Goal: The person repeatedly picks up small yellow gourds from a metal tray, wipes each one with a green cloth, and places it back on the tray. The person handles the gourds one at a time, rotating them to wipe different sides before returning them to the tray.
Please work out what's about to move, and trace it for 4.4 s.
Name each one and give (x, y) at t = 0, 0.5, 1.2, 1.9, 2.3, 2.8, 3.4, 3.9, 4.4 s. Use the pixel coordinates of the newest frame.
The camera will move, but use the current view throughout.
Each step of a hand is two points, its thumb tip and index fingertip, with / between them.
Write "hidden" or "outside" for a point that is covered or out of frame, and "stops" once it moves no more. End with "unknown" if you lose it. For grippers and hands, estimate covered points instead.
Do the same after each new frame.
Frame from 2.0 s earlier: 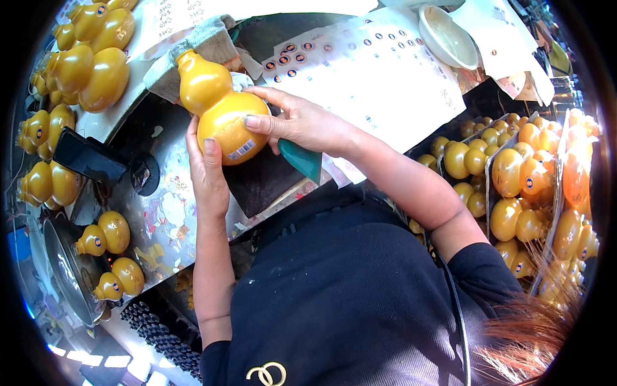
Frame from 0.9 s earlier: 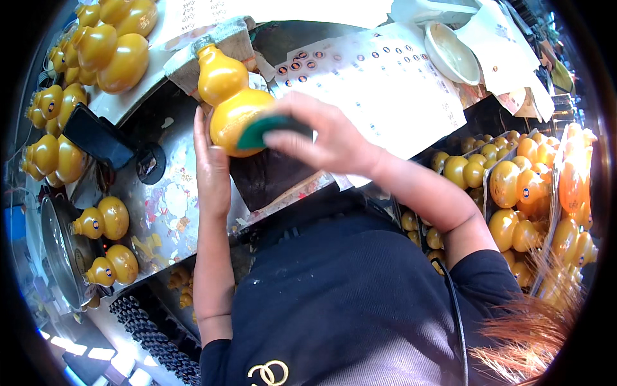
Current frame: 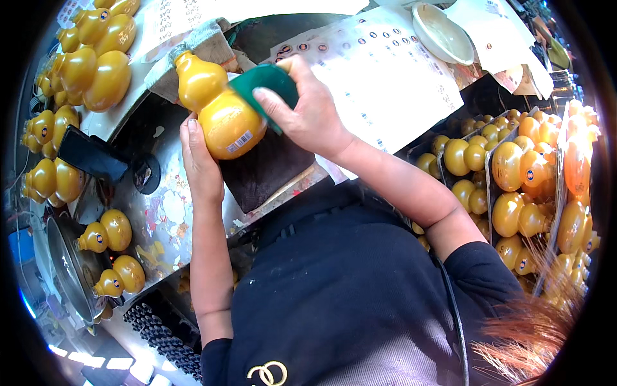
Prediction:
green plastic squeegee: (264, 93) (249, 178) (280, 69) (364, 36) (346, 25) (369, 27) (379, 54) (320, 131) (322, 140)
gold calligraphy decal: hidden hidden hidden outside outside outside (301, 1) (227, 123) (226, 128)
left hand: (189, 122)/(201, 106) (185, 119)/(202, 105) (201, 135)/(195, 115) (249, 156)/(197, 128) (244, 151)/(192, 126) (248, 152)/(193, 124) (248, 149)/(197, 113) (256, 154)/(196, 114) (222, 139)/(201, 112)
right hand: (259, 99)/(274, 76) (262, 181)/(257, 182) (276, 70)/(280, 64) outside outside outside/(358, 3) (332, 4)/(324, 2) (244, 124)/(225, 98) (244, 121)/(249, 86)

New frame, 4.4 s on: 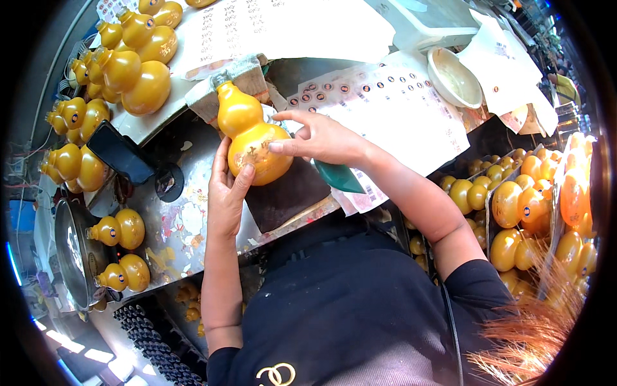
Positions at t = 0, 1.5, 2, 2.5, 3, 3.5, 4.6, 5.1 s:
green plastic squeegee: (338, 176) (330, 187) (329, 186) (329, 181) (333, 144) (276, 176) (313, 180) (317, 171)
left hand: (252, 164)/(232, 137) (245, 170)/(228, 142) (245, 169)/(230, 141) (244, 174)/(228, 141) (241, 166)/(229, 138) (243, 165)/(234, 138) (242, 159)/(238, 138) (238, 158)/(236, 139)
right hand: (274, 152)/(278, 120) (274, 160)/(281, 137) (274, 157)/(281, 135) (275, 156)/(281, 139) (350, 104)/(314, 132) (279, 194)/(282, 172) (271, 154)/(284, 124) (271, 141)/(280, 135)

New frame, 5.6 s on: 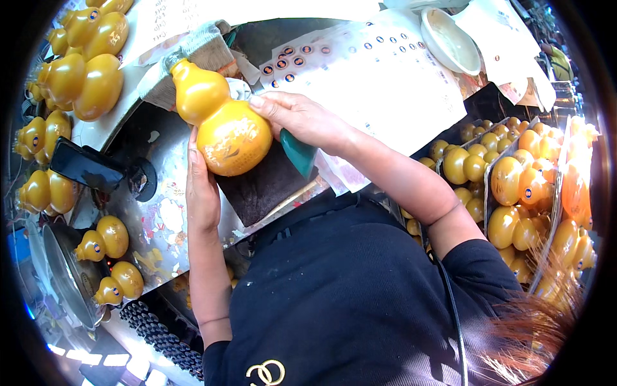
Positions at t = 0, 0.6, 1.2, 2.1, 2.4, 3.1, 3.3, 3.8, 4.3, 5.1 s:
green plastic squeegee: (298, 152) (305, 155) (301, 142) (236, 182) (241, 199) (239, 120) (228, 103) (209, 107) (264, 107) (285, 102)
left hand: (188, 149)/(202, 123) (196, 139)/(207, 117) (180, 144)/(199, 119) (187, 137)/(216, 119) (188, 136)/(212, 116) (234, 166)/(200, 118) (234, 164)/(201, 118) (235, 163)/(204, 121) (199, 136)/(201, 109) (174, 115)/(202, 99)
right hand: (248, 111)/(251, 114) (240, 121)/(246, 107) (266, 86)/(253, 106) (254, 194)/(244, 197) (257, 198)/(249, 200) (239, 129)/(230, 95) (226, 107)/(218, 77) (206, 110)/(194, 80) (256, 111)/(270, 84) (285, 110)/(296, 90)

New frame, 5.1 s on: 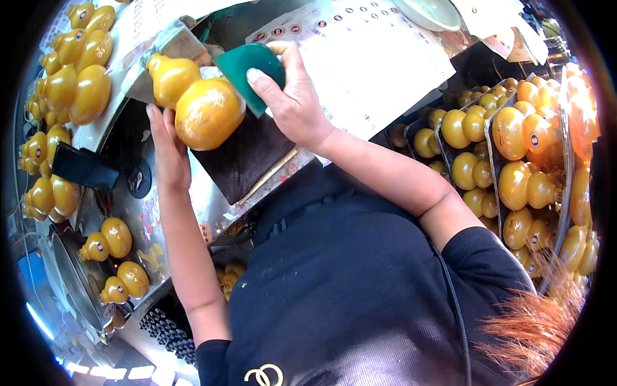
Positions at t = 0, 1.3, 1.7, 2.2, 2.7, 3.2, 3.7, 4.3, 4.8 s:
green plastic squeegee: (251, 74) (228, 174) (182, 90) (247, 76) (324, 61) (299, 38) (293, 41) (251, 52) (260, 82)
small round logo sticker: hidden hidden hidden hidden hidden hidden hidden (176, 62) (176, 83)
left hand: (155, 106)/(183, 91) (163, 92)/(188, 81) (149, 128)/(174, 102) (169, 136)/(179, 115) (156, 145)/(153, 129) (156, 144)/(154, 131) (153, 141)/(154, 126) (146, 110)/(148, 95) (171, 90)/(166, 83)
right hand: (251, 81)/(261, 63) (242, 169)/(218, 171) (183, 87)/(172, 66) (250, 75)/(259, 57) (299, 31)/(296, 38) (264, 25)/(262, 26) (258, 29)/(256, 29) (179, 47)/(174, 52) (190, 60)/(189, 74)

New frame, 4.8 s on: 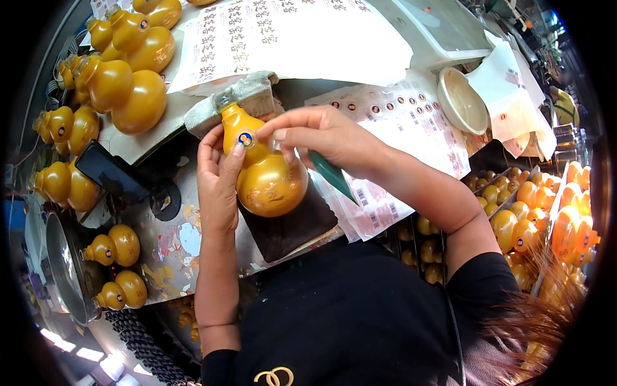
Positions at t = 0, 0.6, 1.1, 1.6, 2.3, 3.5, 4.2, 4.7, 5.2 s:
green plastic squeegee: (332, 176) (316, 167) (311, 164) (312, 166) (307, 171) (308, 174) (280, 130) (239, 108) (253, 161)
left hand: (239, 143)/(228, 126) (238, 146)/(229, 126) (234, 142)/(231, 125) (232, 141)/(234, 126) (233, 137)/(240, 124) (221, 137)/(238, 125) (253, 150)/(244, 125) (254, 151)/(243, 126) (210, 130)/(242, 122)
right hand: (275, 132)/(263, 136) (253, 143)/(259, 133) (248, 142)/(258, 134) (250, 140)/(258, 135) (246, 134)/(261, 135) (251, 137)/(260, 133) (275, 105)/(268, 109) (236, 106)/(232, 88) (276, 174)/(272, 170)

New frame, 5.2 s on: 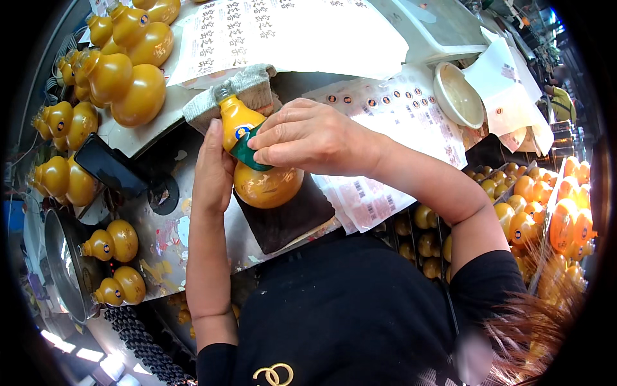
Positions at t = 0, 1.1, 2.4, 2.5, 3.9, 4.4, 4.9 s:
yellow gourd-shaped bottle: (259, 155) (263, 180) (230, 290) stops
green plastic squeegee: (251, 151) (309, 75) (241, 190) (240, 189) (341, 175) (336, 166) (334, 166)
small round logo sticker: (243, 132) (264, 175) hidden hidden hidden hidden hidden
yellow gourd-shaped bottle: hidden hidden (214, 298) (214, 298) (58, 265) (59, 259) (63, 268)
left hand: (208, 122)/(239, 115) (237, 135)/(235, 129) (227, 293)/(222, 296) (224, 295)/(219, 299) (59, 278)/(56, 274) (61, 265)/(59, 261) (64, 270)/(61, 266)
right hand: (273, 163)/(269, 159) (309, 67)/(309, 55) (237, 188)/(228, 170) (237, 187)/(228, 170) (345, 168)/(344, 155) (339, 158)/(339, 146) (337, 158)/(336, 148)

